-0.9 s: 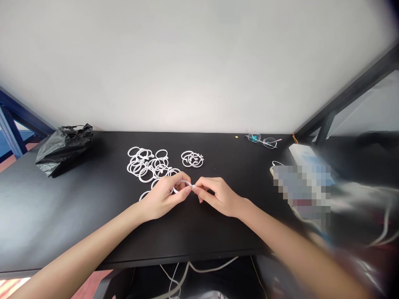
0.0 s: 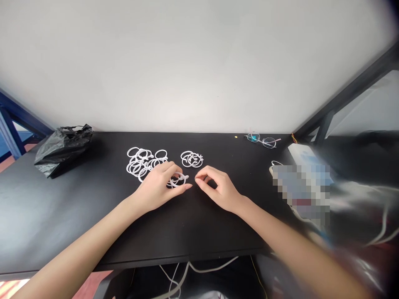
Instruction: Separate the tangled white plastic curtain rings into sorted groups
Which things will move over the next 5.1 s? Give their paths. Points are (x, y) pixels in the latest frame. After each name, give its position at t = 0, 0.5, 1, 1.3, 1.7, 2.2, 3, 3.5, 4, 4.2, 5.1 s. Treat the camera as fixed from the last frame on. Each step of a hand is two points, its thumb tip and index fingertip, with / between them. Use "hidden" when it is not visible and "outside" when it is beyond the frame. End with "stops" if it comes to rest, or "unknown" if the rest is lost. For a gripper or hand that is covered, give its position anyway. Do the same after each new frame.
white plastic curtain ring: (178, 180) (177, 181) (177, 181) (177, 181) (177, 181) (182, 186) (189, 179) (189, 179) (189, 179) (189, 179) (191, 182)
white plastic curtain ring: (193, 160) (191, 164) (195, 172) (197, 174) (196, 173) (193, 176) (191, 177) (191, 177) (191, 177) (191, 177) (193, 182)
left hand: (190, 185)/(182, 179) (186, 186)/(180, 177) (185, 188)/(179, 178) (186, 187)/(180, 178) (187, 185)/(180, 176) (188, 183)/(184, 179) (188, 186)/(186, 187) (189, 186)/(186, 188) stops
right hand: (197, 182)/(195, 183) (194, 186)/(189, 175) (199, 182)/(195, 180) (199, 180)/(199, 185) (198, 181)/(197, 185) (196, 184)/(194, 188) (195, 187)/(193, 191) (194, 186)/(194, 190) (194, 187)/(194, 190) (195, 187)/(194, 190) (194, 188)/(188, 179)

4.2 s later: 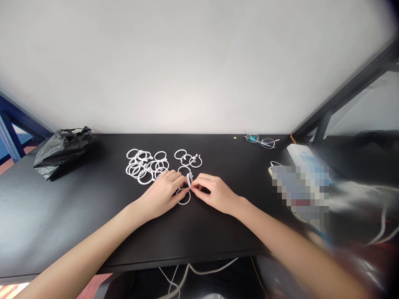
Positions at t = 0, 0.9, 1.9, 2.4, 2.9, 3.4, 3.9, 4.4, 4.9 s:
white plastic curtain ring: (188, 180) (190, 183) (191, 178) (193, 180) (191, 181) (191, 181) (193, 184) (191, 187) (190, 188)
white plastic curtain ring: (190, 179) (192, 183) (192, 177) (194, 180) (192, 181) (192, 182) (194, 185) (192, 188) (192, 189)
left hand: (188, 188)/(184, 190) (187, 187)/(186, 191) (187, 184)/(191, 178) (188, 189)/(193, 185) (188, 188)/(194, 188) (189, 190)/(192, 191) (190, 192)/(192, 194) (190, 193)/(187, 196) (190, 195)/(183, 199)
right hand: (194, 189)/(193, 192) (193, 190)/(187, 180) (195, 185)/(192, 174) (193, 189)/(189, 177) (192, 189)/(189, 174) (195, 186)/(191, 175) (195, 184)/(192, 181) (195, 184)/(193, 187) (195, 185)/(193, 189)

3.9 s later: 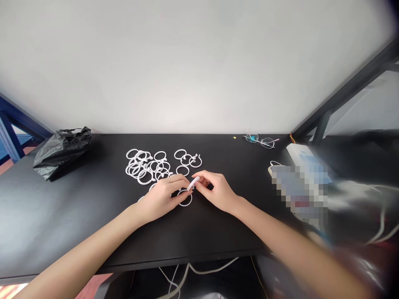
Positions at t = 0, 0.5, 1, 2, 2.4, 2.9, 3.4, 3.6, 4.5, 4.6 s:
left hand: (190, 191)/(192, 194) (190, 193)/(187, 196) (189, 195)/(183, 199) (190, 193)/(185, 198) (190, 193)/(184, 198) (190, 193)/(186, 197) (190, 193)/(184, 198) stops
right hand: (195, 183)/(191, 181) (195, 184)/(193, 186) (195, 185)/(192, 189) stops

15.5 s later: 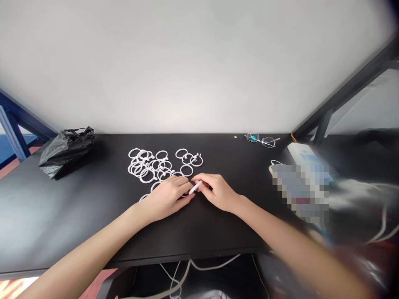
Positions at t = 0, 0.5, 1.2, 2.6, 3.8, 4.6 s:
white plastic curtain ring: (195, 187) (199, 184) (192, 182) (190, 179) (179, 174) (179, 178)
white plastic curtain ring: (196, 188) (200, 184) (195, 183) (194, 181) (187, 170) (192, 178)
left hand: (192, 192)/(190, 196) (191, 189)/(191, 190) (189, 183)/(191, 181) (193, 188)/(196, 171) (183, 175)/(180, 177) (147, 147)/(149, 152)
right hand: (198, 182)/(193, 185) (199, 181)/(194, 181) (198, 186)/(189, 185) (197, 182)/(197, 181) (203, 174)/(199, 171) (197, 185)/(194, 185)

